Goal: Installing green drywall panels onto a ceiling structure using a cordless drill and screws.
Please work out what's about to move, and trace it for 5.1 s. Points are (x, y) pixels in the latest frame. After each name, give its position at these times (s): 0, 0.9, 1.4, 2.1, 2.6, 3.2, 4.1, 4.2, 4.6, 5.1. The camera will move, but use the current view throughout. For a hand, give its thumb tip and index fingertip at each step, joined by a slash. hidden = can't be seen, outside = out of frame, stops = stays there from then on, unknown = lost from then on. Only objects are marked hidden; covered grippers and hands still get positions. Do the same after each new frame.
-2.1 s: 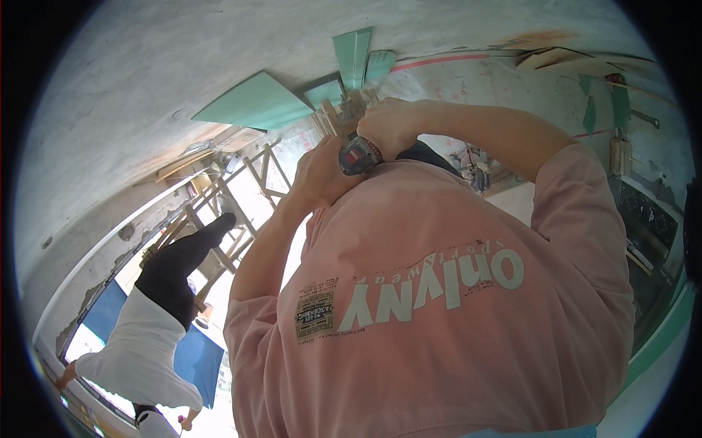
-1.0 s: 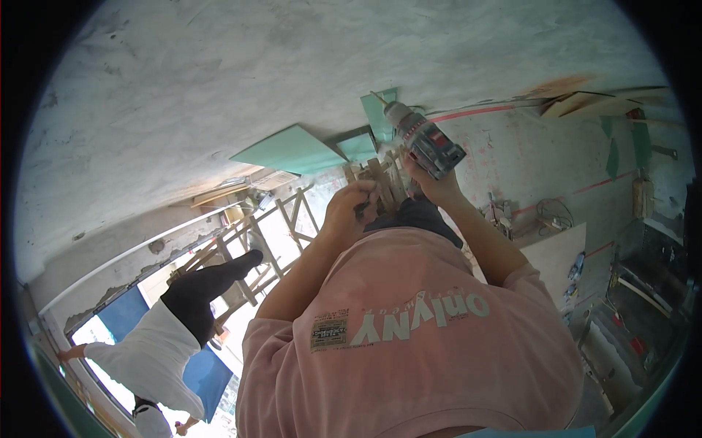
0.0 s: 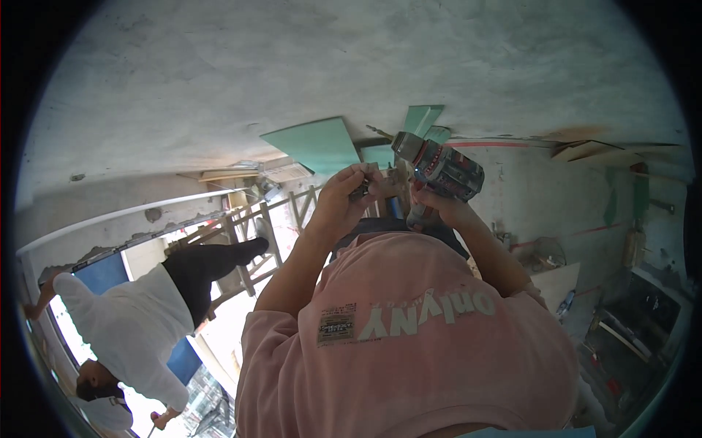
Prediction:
gray and red cordless drill: (441, 169) (442, 120) (373, 96) (443, 91) (596, 10) hidden hidden hidden hidden hidden
handful of black screws: (360, 189) (373, 100) (293, 91) (388, 48) (344, 83) (287, 123) (349, 101) (344, 98) hidden hidden
black drywall screw: hidden hidden hidden (397, 44) outside hidden hidden hidden hidden hidden
left hand: (361, 171)/(371, 166) (369, 72)/(368, 77) (284, 63)/(289, 71) (389, 24)/(394, 34) (332, 59)/(341, 59) (279, 113)/(282, 109) (346, 81)/(351, 76) (344, 80)/(347, 75) (307, 90)/(310, 85) (340, 82)/(351, 81)
right hand: (416, 193)/(412, 185) (427, 145)/(426, 137) (361, 128)/(358, 113) (441, 104)/(445, 83) unknown

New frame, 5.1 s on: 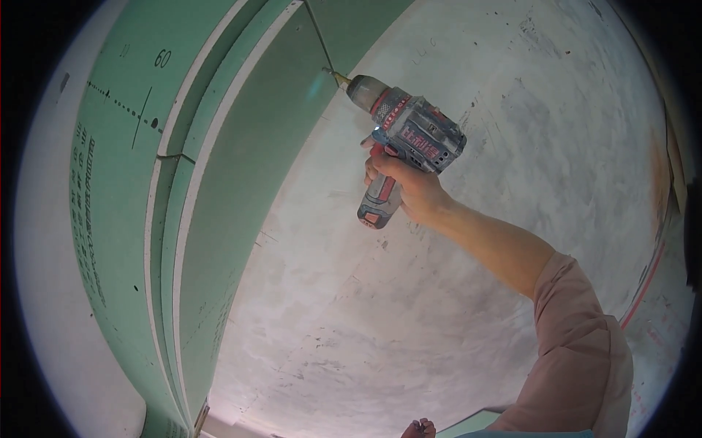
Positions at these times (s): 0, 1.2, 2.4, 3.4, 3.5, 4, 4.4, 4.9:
gray and red cordless drill: (411, 129) (455, 360) (443, 124) (435, 104) (423, 110) (428, 105) (458, 216) (457, 387)
handful of black screws: hidden (395, 381) (426, 423) (413, 421) (418, 418) (429, 425) (420, 417) (402, 399)
black drywall screw: hidden (396, 364) (349, 55) (342, 43) (341, 57) (340, 50) hidden hidden
left hand: (413, 421)/(418, 420) (381, 361)/(388, 362) (423, 415)/(424, 410) (405, 412)/(406, 410) (415, 409)/(419, 410) (417, 419)/(427, 413) (409, 411)/(413, 411) (381, 386)/(392, 389)
right hand: (377, 160)/(369, 148) (457, 385)/(451, 373) (411, 153)/(400, 147) (399, 138)/(394, 135) (395, 139)/(387, 134) (396, 139)/(389, 129) (431, 255)/(420, 240) (459, 412)/(459, 404)

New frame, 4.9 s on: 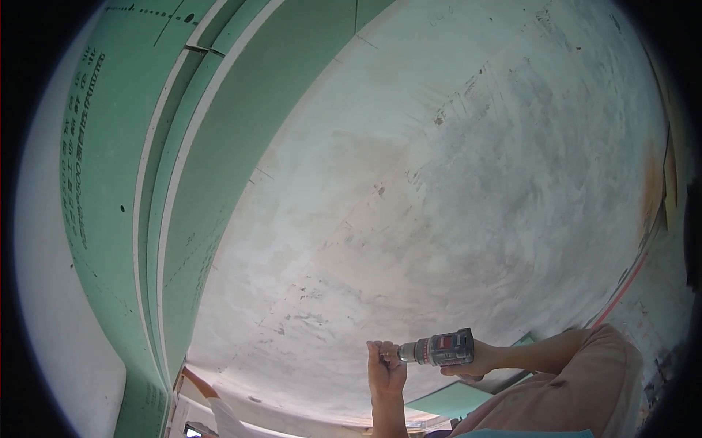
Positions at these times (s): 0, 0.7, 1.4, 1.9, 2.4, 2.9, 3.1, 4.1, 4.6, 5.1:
gray and red cordless drill: (441, 349) (452, 329) (391, 205) (377, 201) (367, 215) (359, 214) (356, 219) (355, 220) (342, 206) (338, 204)
handful of black screws: (385, 360) (390, 345) (266, 178) (247, 183) (238, 202) (237, 198) (235, 202) (235, 232) (382, 407) (404, 421)
black drywall screw: hidden (389, 325) (265, 122) (245, 123) (236, 145) (238, 140) (236, 144) (237, 134) (230, 128) (230, 126)
left hand: (364, 345)/(375, 349) (374, 320)/(382, 325) (250, 120)/(275, 122) (229, 123)/(254, 123) (219, 148)/(244, 144) (224, 144)/(242, 140) (223, 145)/(241, 141) (211, 187)/(237, 177) (377, 399)/(380, 391) (395, 408)/(396, 399)
right hand: (443, 375)/(443, 368) (449, 354)/(449, 345) (343, 247)/(333, 225) (330, 245)/(320, 222) (322, 258)/(312, 236) (313, 253)/(307, 236) (309, 256)/(304, 238) (304, 257)/(302, 248) (295, 231)/(306, 243) (298, 226)/(302, 225)

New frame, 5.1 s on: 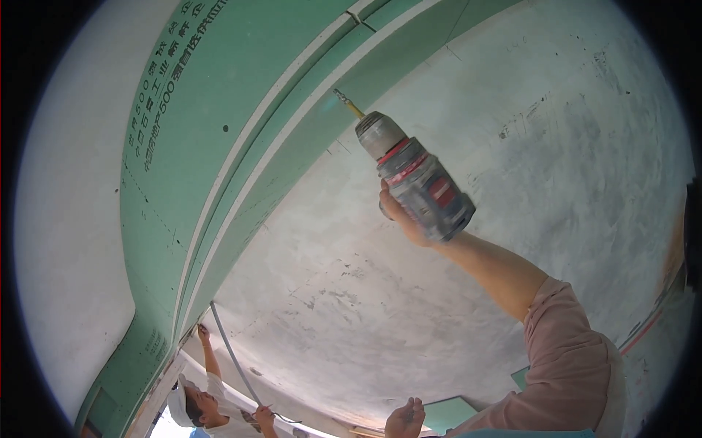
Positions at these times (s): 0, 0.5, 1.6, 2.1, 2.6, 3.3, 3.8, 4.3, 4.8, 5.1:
gray and red cordless drill: (418, 181) (422, 180) (447, 378) (452, 368) (451, 356) (360, 277) (345, 273) (342, 273) (339, 269) (334, 262)
handful of black screws: (409, 414) (420, 408) (404, 386) (410, 368) (406, 355) hidden hidden hidden hidden hidden
black drywall screw: hidden hidden hidden (413, 362) (408, 346) (288, 201) (274, 191) (268, 193) stops
left hand: (403, 399)/(407, 391) (414, 399)/(417, 391) (396, 373)/(396, 374) (405, 352)/(405, 355) (402, 337)/(402, 341) (358, 326)/(365, 297) (362, 325)/(345, 289) (359, 325)/(340, 290) (358, 319)/(334, 286) (353, 311)/(327, 280)
right hand: (379, 192)/(381, 192) (392, 192)/(391, 189) (447, 398)/(444, 391) (448, 387)/(446, 375) (448, 372)/(446, 361) (351, 276)/(348, 256) (334, 278)/(333, 257) (329, 280)/(330, 257) (325, 281)/(323, 261) (325, 274)/(324, 251)

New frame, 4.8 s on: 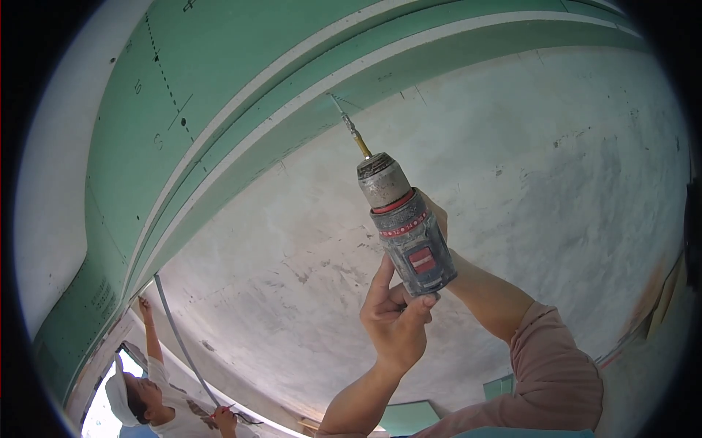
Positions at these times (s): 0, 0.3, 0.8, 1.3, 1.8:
gray and red cordless drill: (407, 229) (401, 219) (395, 209) (379, 216) (372, 220)
black drywall screw: (337, 104) (335, 102) (331, 98) (309, 103) (305, 104)
left hand: (429, 296)/(385, 251) (427, 285)/(380, 241) (418, 280)/(377, 232) (354, 318)/(364, 306) (379, 361)/(385, 358)
right hand: (380, 243)/(390, 214) (378, 234)/(384, 203) (375, 219)/(382, 185) (383, 202)/(399, 170) (380, 204)/(385, 184)

